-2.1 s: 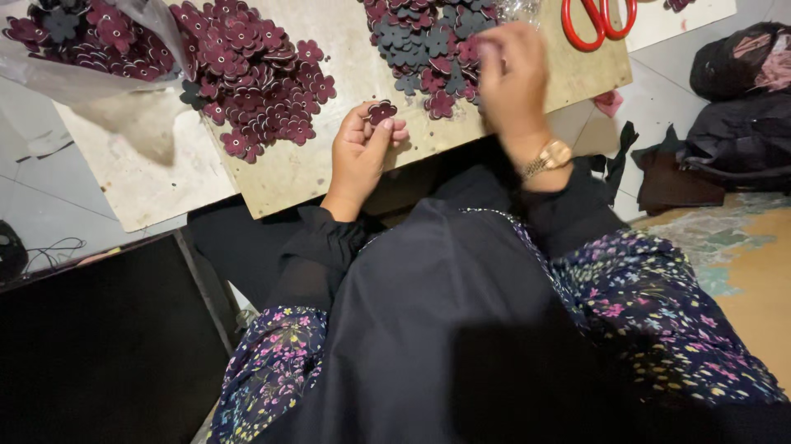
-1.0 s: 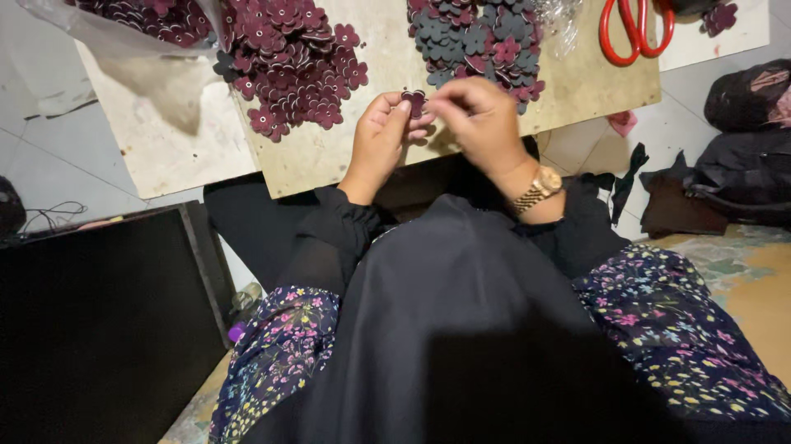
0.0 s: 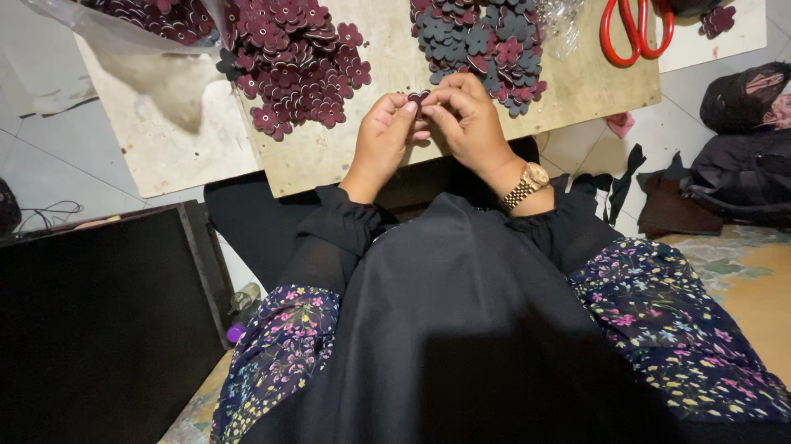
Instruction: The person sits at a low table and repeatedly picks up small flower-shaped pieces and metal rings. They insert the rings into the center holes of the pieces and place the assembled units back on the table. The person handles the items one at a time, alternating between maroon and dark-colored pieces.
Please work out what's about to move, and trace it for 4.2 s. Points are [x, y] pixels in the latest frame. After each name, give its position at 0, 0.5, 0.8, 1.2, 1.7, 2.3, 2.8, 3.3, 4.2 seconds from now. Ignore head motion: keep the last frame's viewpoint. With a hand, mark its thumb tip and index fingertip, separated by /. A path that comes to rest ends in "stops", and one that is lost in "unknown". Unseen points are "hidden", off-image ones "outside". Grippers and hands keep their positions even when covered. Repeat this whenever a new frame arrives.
maroon flower piece: [418, 99] [453, 141] [501, 137] [521, 161] [515, 250] hidden hidden hidden hidden
maroon flower piece: hidden hidden hidden hidden hidden hidden hidden [731, 187] outside
left hand: [413, 98]/[421, 98] [452, 142]/[460, 141] [492, 145]/[504, 138] [514, 175]/[518, 167] [504, 249]/[512, 240] [493, 224]/[506, 201] [662, 203]/[680, 189] [718, 197]/[728, 184] outside
right hand: [429, 110]/[428, 102] [466, 151]/[466, 146] [513, 146]/[519, 117] [548, 171]/[541, 160] outside [720, 133]/[726, 130] [719, 176]/[731, 173] [774, 213]/[783, 210] outside

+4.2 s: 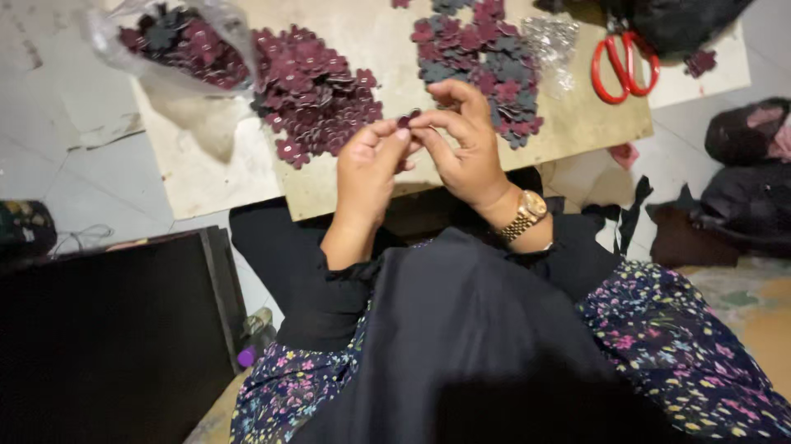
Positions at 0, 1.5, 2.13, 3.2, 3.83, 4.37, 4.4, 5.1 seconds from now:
maroon flower piece: [409, 121] [339, 177] [324, 113] stops
maroon flower piece: hidden hidden [463, 104] [431, 82] [440, 101] [425, 102] stops
left hand: [402, 129]/[408, 119] [336, 173]/[320, 160] [471, 107]/[459, 104] [416, 100]/[424, 97] [427, 115]/[431, 109] [420, 112]/[420, 108] [419, 113]/[419, 109] [414, 121]/[413, 112]
right hand: [419, 130]/[417, 121] [573, 83]/[580, 75] [585, 57]/[590, 50] [444, 100]/[439, 84] [448, 114]/[451, 107] [435, 111]/[442, 95] stops

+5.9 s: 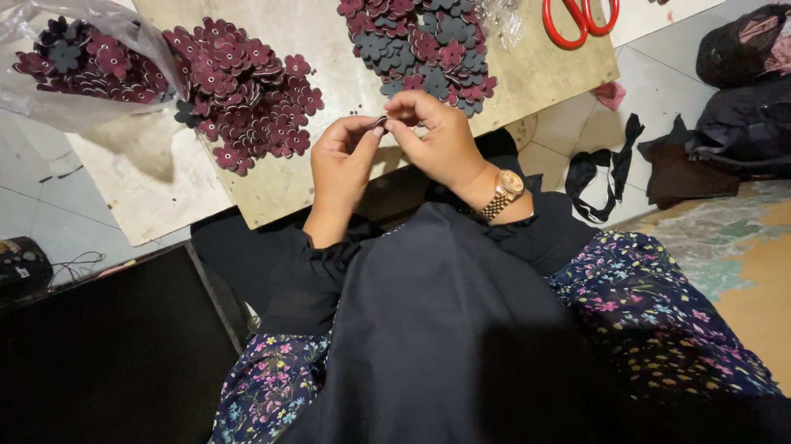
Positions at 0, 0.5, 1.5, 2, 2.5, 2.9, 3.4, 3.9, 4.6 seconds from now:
maroon flower piece: [379, 123] [365, 133] [287, 134] [295, 126] stops
maroon flower piece: hidden hidden hidden hidden [430, 66] [414, 98] [369, 121] [371, 125] [389, 122]
left hand: [377, 131]/[376, 122] [363, 131]/[362, 125] [289, 138]/[279, 121] [362, 127]/[350, 94] [365, 127]/[356, 99] [366, 126]/[363, 102] [364, 127]/[364, 109] [370, 129]/[369, 119] [388, 127]/[386, 114]
right hand: [391, 122]/[391, 106] [374, 131]/[384, 123] [444, 64]/[455, 42] [437, 67]/[438, 61] [422, 75]/[423, 49] [400, 98]/[403, 89] [502, 31]/[500, 18] [506, 18]/[513, 4] [533, 4]/[542, 5]

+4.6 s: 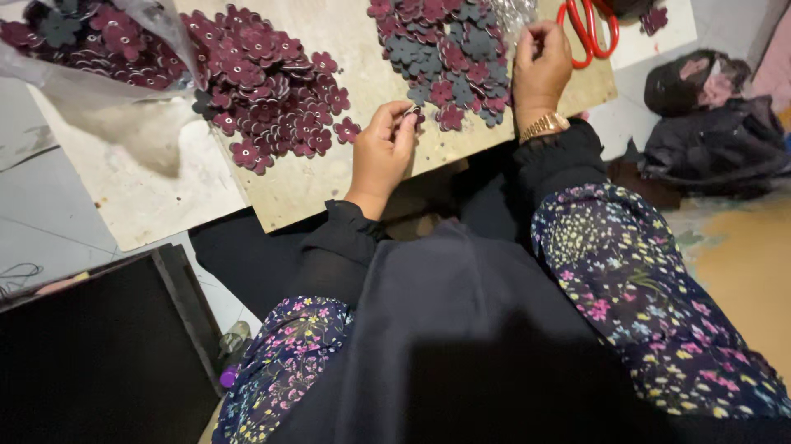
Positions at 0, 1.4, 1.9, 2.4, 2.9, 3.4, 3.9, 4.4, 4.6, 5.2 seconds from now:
maroon flower piece: [413, 115] [390, 91] [393, 89] [399, 76] [393, 72] [391, 79] [329, 67] hidden hidden hidden
left hand: [412, 118]/[410, 107] [383, 95]/[387, 92] [385, 99]/[390, 93] [393, 89]/[398, 82] [388, 82]/[387, 73] [386, 83]/[388, 75] [338, 70]/[329, 52] [387, 71]/[382, 54] [407, 26]/[399, 1] outside
right hand: [526, 26]/[533, 28] [431, 102]/[425, 93] [406, 99]/[408, 90] [412, 85]/[418, 76] [424, 72]/[415, 56] [527, 8]/outside outside outside outside outside

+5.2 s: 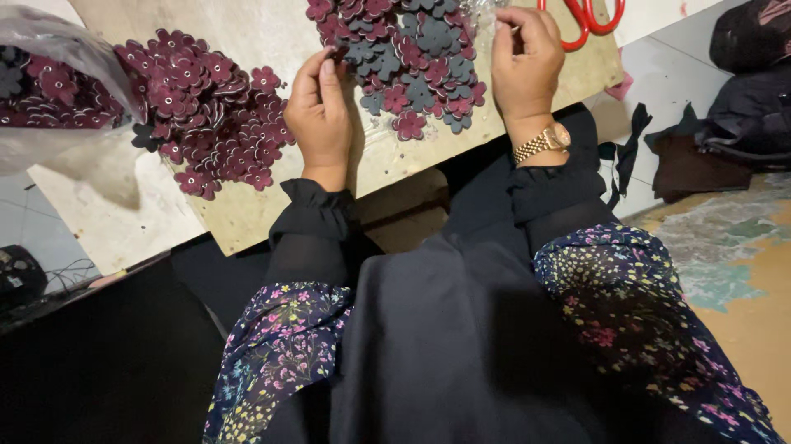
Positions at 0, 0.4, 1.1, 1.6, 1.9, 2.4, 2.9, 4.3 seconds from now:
maroon flower piece: [337, 57] [319, 41] [364, 88] [369, 91] [374, 88] [375, 87] [381, 89] hidden
left hand: [330, 66]/[329, 50] [319, 59]/[310, 39] [357, 98]/[359, 86] [364, 105]/[370, 95] [365, 105]/[371, 94] [368, 102]/[372, 91] [371, 101]/[372, 88] [415, 77]/[410, 47]
right hand: [503, 24]/[504, 16] [507, 10]/[511, 1] [431, 75]/[430, 70] [382, 102]/[378, 91] [386, 99]/[390, 89] [385, 97]/[393, 89] [385, 89]/[386, 69] outside

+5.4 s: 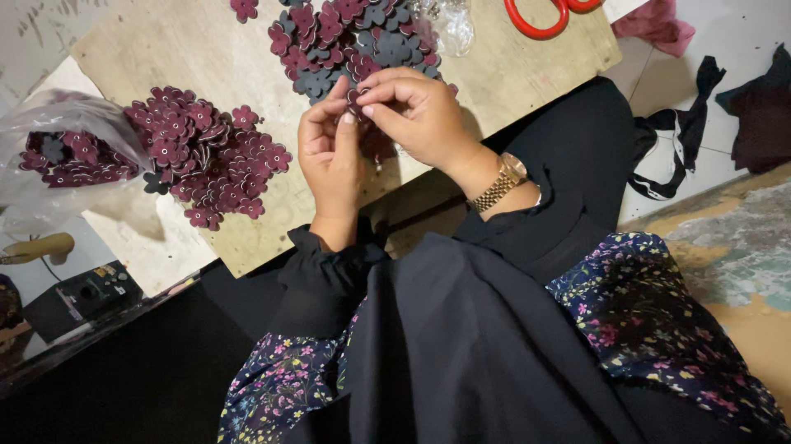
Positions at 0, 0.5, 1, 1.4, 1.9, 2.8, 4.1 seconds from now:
maroon flower piece: [356, 100] [351, 96] [358, 95] [368, 99] [299, 133] hidden hidden
maroon flower piece: hidden hidden hidden hidden hidden [393, 39] [368, 68]
left hand: [349, 117]/[340, 101] [348, 110]/[342, 97] [355, 112]/[349, 97] [361, 115]/[357, 105] [296, 138]/[293, 131] [394, 52]/[389, 22] [370, 72]/[373, 69]
right hand: [370, 108]/[363, 103] [371, 101]/[365, 92] [371, 101]/[373, 93] [368, 101]/[374, 87] [447, 8]/outside [438, 8]/outside [387, 67]/[391, 59]

